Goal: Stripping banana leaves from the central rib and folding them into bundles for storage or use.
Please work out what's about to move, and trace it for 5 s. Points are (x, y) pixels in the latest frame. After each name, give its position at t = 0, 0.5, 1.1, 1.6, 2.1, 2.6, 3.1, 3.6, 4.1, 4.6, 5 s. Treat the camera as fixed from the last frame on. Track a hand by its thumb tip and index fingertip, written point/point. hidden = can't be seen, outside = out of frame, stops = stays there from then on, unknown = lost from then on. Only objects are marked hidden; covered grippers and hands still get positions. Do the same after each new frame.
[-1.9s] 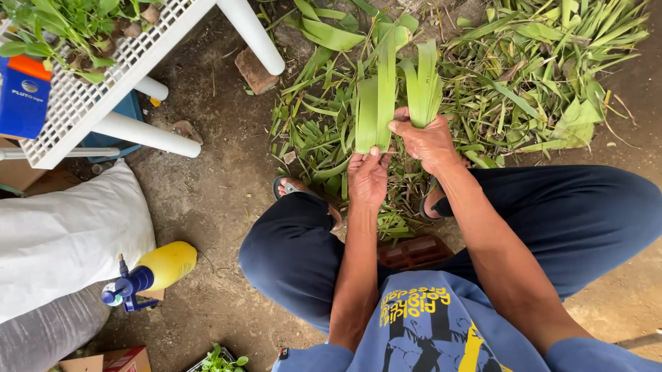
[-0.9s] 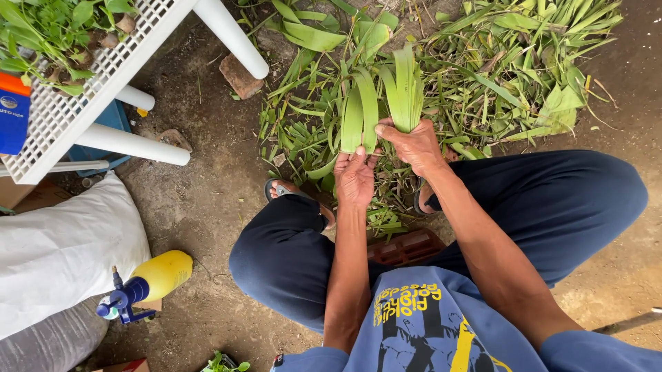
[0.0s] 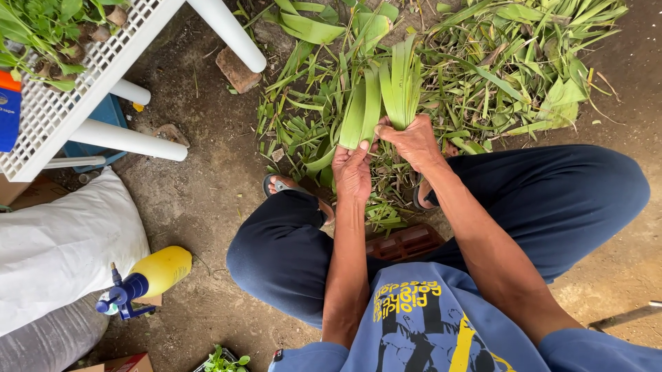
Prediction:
bundle of banana leaf strips: (400, 88) (399, 89) (459, 25) (438, 87) (409, 97) (446, 85) (406, 111) (393, 113) (425, 116) (416, 101) (390, 111)
torn banana leaf pieces: (360, 112) (357, 113) (354, 117) (361, 123) (355, 126) (348, 133) (361, 132) (354, 138) (358, 134) (358, 130) (354, 150)
left hand: (366, 144)/(354, 131) (360, 142)/(350, 132) (351, 147)/(347, 139) (348, 143)/(353, 136) (345, 142)/(357, 142) (337, 153)/(352, 146) (379, 148)/(377, 154) (383, 148)/(378, 155) (360, 150)/(379, 152) (377, 152)/(385, 162) (372, 147)/(378, 161)
right hand: (380, 131)/(380, 124) (378, 133)/(380, 131) (431, 37)/(441, 27) (405, 106)/(409, 111) (373, 125)/(386, 133) (421, 81)/(423, 91) (379, 130)/(388, 130) (370, 129)/(376, 145) (399, 128)/(396, 132) (396, 121)/(403, 123) (384, 149)/(389, 141)

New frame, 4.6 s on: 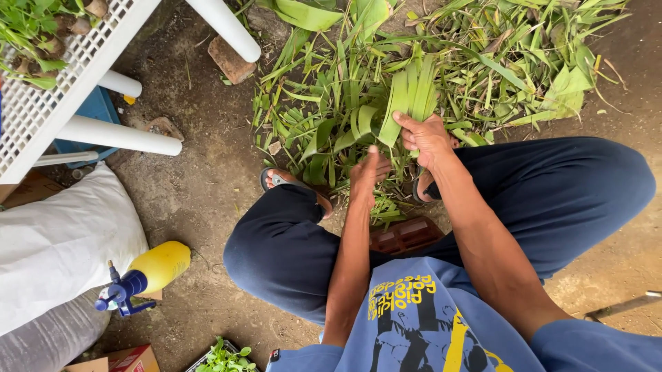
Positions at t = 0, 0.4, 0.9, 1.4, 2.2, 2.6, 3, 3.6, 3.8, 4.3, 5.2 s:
bundle of banana leaf strips: (414, 95) (386, 106) (404, 100) (399, 106) (426, 100) (444, 110) (477, 106) (376, 129) (352, 119) (236, 131) (273, 129)
torn banana leaf pieces: (354, 126) (350, 146) (344, 132) (350, 135) (366, 128) (342, 106) (349, 36) (400, 56) stops
left hand: (374, 147)/(383, 158) (369, 143)/(375, 156) (350, 148)/(351, 132) (362, 147)/(358, 136) (361, 149)/(349, 133) (336, 125)/(320, 111) (372, 71)/(359, 65) (398, 132)/(406, 143) (371, 129)/(380, 143) (245, 127)/(261, 129) (289, 138)/(288, 119)
right hand: (393, 116)/(400, 118) (381, 145)/(386, 137) (384, 137)/(388, 133) (384, 138)/(388, 133) (410, 110)/(411, 126) (432, 110)/(432, 130) (465, 108)/(458, 133) (379, 155)/(387, 165) (362, 160)/(367, 171) (200, 24)/(222, 29) outside

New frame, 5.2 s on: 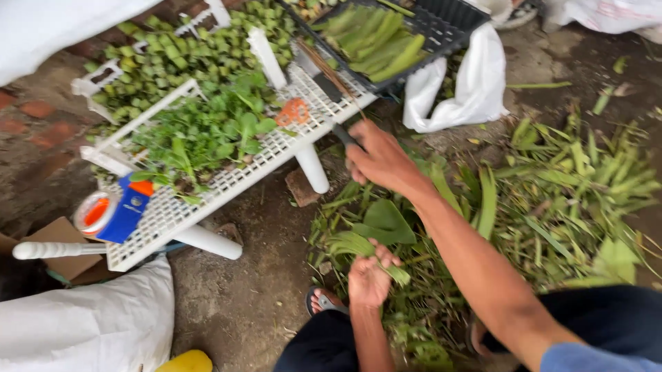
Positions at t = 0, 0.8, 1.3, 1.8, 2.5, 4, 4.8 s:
bundle of banana leaf strips: (360, 248) (466, 262) (456, 272) (455, 281) (434, 277) (441, 289) (438, 283)
black-handled knife: (340, 132) (518, 285) (553, 272) (572, 262) (518, 285) (559, 317) (555, 293)
left hand: (374, 258)/(373, 241) (468, 258)/(460, 238) (482, 272)/(470, 256) (480, 280)/(476, 263) (433, 267)/(425, 260) (458, 277)/(442, 270) (456, 272)/(445, 266)
right hand: (352, 150)/(351, 144) (538, 302)/(502, 310) (485, 303)/(510, 258) (507, 282)/(538, 301) (533, 295)/(504, 294) (507, 282)/(548, 326) (518, 282)/(538, 291)

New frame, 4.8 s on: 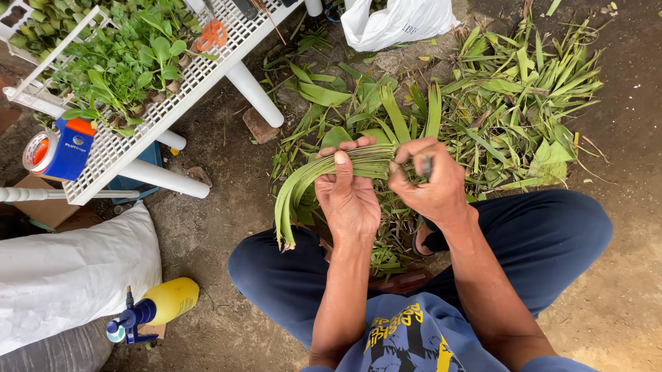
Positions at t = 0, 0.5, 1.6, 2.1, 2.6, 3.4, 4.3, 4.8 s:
bundle of banana leaf strips: (326, 165) (338, 159) (350, 161) (345, 158) (333, 165) (352, 155) (364, 175) (378, 144)
black-handled knife: (427, 165) (379, 171) (419, 152) (378, 153) (385, 163) (438, 158) (403, 156) (404, 134)
left hand: (341, 154)/(333, 151) (329, 150)/(331, 142) (337, 151)/(341, 147) (334, 152)/(341, 143) (344, 157)/(351, 149) (336, 149)/(339, 141) (374, 187)/(390, 181) (389, 197)/(390, 190)
right hand: (398, 160)/(407, 161) (394, 175)/(375, 188) (416, 158)/(403, 167) (385, 165)/(385, 171) (372, 173)/(382, 147) (445, 165)/(426, 143) (397, 152)/(393, 176) (364, 164)/(391, 155)

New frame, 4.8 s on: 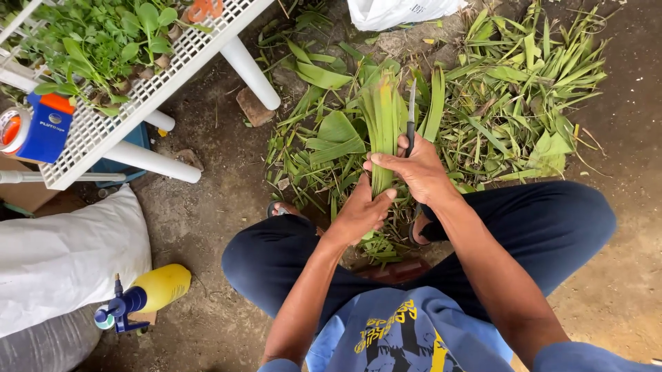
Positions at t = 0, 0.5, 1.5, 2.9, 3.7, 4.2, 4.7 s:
bundle of banana leaf strips: (383, 134) (364, 183) (376, 186) (429, 16) outside (437, 8) (431, 11)
black-handled knife: (411, 124) (415, 166) (406, 196) (439, 64) (439, 53) (431, 67) (426, 69)
left hand: (392, 190)/(392, 183) (374, 185)/(372, 188) (378, 197)/(381, 195) (405, 69)/(414, 58) (406, 58)/(418, 41) (398, 63)/(410, 62) (395, 62)/(405, 61)
right hand: (368, 154)/(396, 146) (411, 182)/(406, 173) (409, 175)/(419, 208) (445, 56)/(426, 47) (446, 46)/(415, 41) (434, 55)/(434, 76) (429, 56)/(436, 76)

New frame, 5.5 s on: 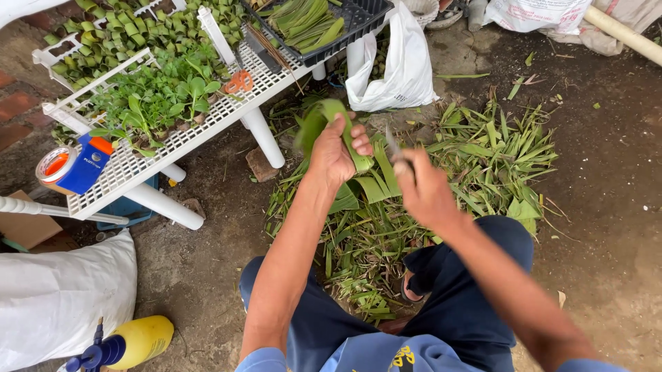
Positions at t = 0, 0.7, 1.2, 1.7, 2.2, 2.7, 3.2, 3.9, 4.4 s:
bundle of banana leaf strips: (331, 122) (339, 134) (345, 140) (386, 166) (388, 152) (388, 144) (392, 134) (365, 223) (361, 235)
black-handled knife: (395, 151) (393, 167) (398, 173) (413, 172) (402, 174) (398, 168) (387, 161) (370, 168) (399, 187)
left hand: (338, 114)/(350, 112) (340, 130)/(351, 127) (340, 132)/(354, 130) (387, 174)/(394, 175) (377, 169)/(384, 168) (375, 165)/(381, 167) (353, 139)/(383, 172) (372, 194)/(370, 190) (379, 214)/(382, 209)
right hand: (402, 163)/(393, 157) (389, 175)/(393, 164) (398, 182)/(398, 178) (422, 164)/(390, 160) (408, 169)/(386, 153) (405, 163)/(388, 154) (395, 161)/(392, 174) (402, 178)/(370, 154) (409, 196)/(403, 189)

